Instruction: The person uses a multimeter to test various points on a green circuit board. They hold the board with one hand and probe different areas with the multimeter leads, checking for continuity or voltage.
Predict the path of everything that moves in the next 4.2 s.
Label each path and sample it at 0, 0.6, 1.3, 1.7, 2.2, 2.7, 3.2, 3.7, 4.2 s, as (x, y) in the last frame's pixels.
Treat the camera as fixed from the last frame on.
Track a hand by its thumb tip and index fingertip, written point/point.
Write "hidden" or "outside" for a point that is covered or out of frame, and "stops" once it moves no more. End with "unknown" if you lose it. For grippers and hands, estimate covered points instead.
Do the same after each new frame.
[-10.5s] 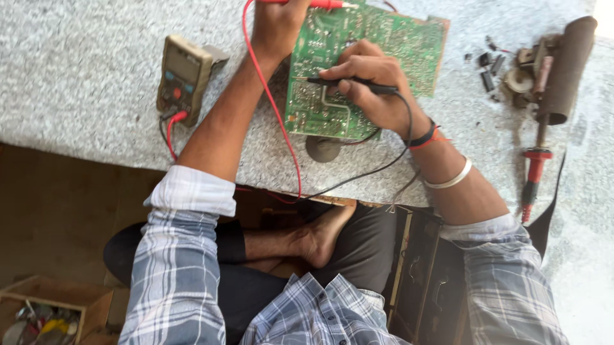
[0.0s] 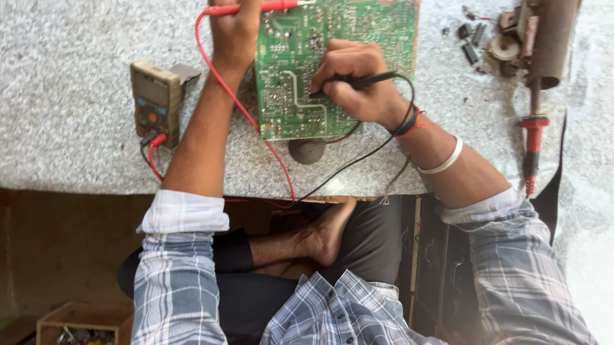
red multimeter probe: (261, 7) (257, 7) (260, 6) (261, 5) (262, 7) (271, 44) (613, 234) outside outside
black multimeter probe: (357, 83) (342, 81) (354, 69) (382, 30) (376, 34) (372, 36) (372, 39) (376, 48) (375, 33)
left hand: outside/(256, 18) outside outside/(250, 15) outside/(253, 16) outside/(268, 14) outside (555, 280)/(597, 255) (398, 16)/outside outside
right hand: (334, 90)/(321, 89) (322, 81)/(322, 73) (336, 62)/(331, 52) (363, 22)/(362, 14) (354, 29)/(354, 21) (355, 27)/(349, 18) (355, 31)/(349, 22) (346, 44)/(351, 28) (360, 19)/(353, 9)

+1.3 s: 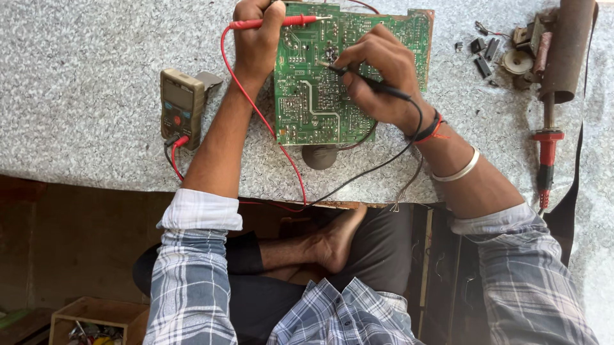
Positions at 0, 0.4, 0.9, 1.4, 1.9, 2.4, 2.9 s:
red multimeter probe: (280, 21) (281, 21) (282, 22) (290, 57) outside (376, 7) outside
black multimeter probe: (367, 81) (395, 45) (390, 50) (386, 51) (385, 54) (390, 62) (389, 48)
left hand: (277, 0)/(271, 29) (281, 1)/(274, 30) (281, 7)/(288, 29) (326, 17)/(322, 11) (558, 289)/(599, 266) (409, 34)/outside outside
right hand: (350, 75)/(346, 66) (378, 38)/(376, 31) (369, 44)/(368, 37) (369, 42)/(365, 34) (370, 46)/(364, 37) (361, 58)/(366, 43) (375, 35)/(368, 25)

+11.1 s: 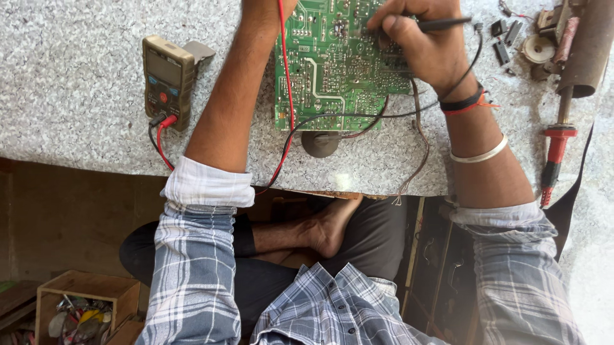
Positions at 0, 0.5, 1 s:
black multimeter probe: (424, 26) (408, 29) (392, 44)
right hand: (394, 21)/(379, 32) (378, 25)/(369, 24) (357, 51)/(362, 32)

